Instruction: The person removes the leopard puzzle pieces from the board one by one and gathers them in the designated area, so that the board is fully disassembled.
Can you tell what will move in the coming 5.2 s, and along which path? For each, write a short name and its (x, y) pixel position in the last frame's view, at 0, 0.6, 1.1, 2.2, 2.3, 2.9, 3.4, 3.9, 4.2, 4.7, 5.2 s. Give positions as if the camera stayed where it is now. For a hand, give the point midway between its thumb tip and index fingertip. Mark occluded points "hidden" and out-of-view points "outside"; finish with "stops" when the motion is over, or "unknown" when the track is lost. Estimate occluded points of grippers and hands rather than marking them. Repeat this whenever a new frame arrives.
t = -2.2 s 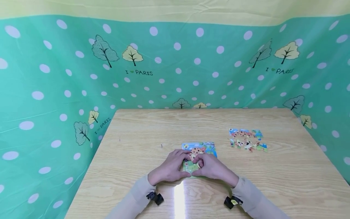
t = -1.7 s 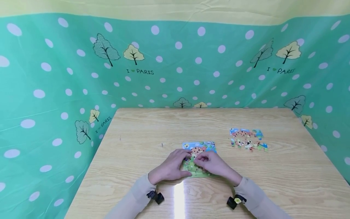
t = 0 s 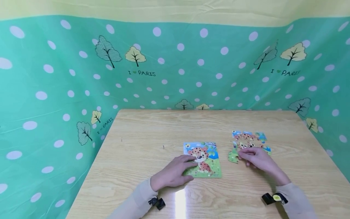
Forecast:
green grass corner puzzle piece: (234, 156) (239, 160) stops
leopard body puzzle piece: (204, 169) (204, 169) (204, 169) (204, 169) (204, 169) (206, 170) (205, 169) (203, 169) (203, 168) (214, 162) (221, 161)
right hand: (238, 154) (245, 161) (241, 159) (197, 170) (198, 170) (199, 174) (199, 168) (201, 168) (203, 164) (214, 158) (221, 155)

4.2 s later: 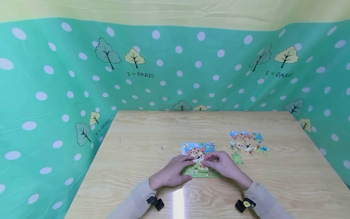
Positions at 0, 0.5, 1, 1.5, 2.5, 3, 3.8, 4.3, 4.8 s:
leopard body puzzle piece: (202, 166) (212, 161) (218, 160) (226, 158) (247, 157) (251, 158) (252, 157) hidden hidden
right hand: (201, 164) (212, 157) (219, 155) (226, 152) (248, 150) (252, 153) (254, 150) (234, 152) (220, 155)

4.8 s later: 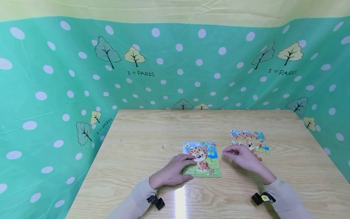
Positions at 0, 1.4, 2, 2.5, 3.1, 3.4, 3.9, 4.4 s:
green corner puzzle piece with leopard tail: (215, 169) (214, 167) (215, 165) (225, 161) (245, 157) (248, 158) (263, 158) (270, 161)
right hand: (222, 155) (210, 169) (216, 167) (225, 165) (243, 161) (250, 161) (264, 161) (272, 162)

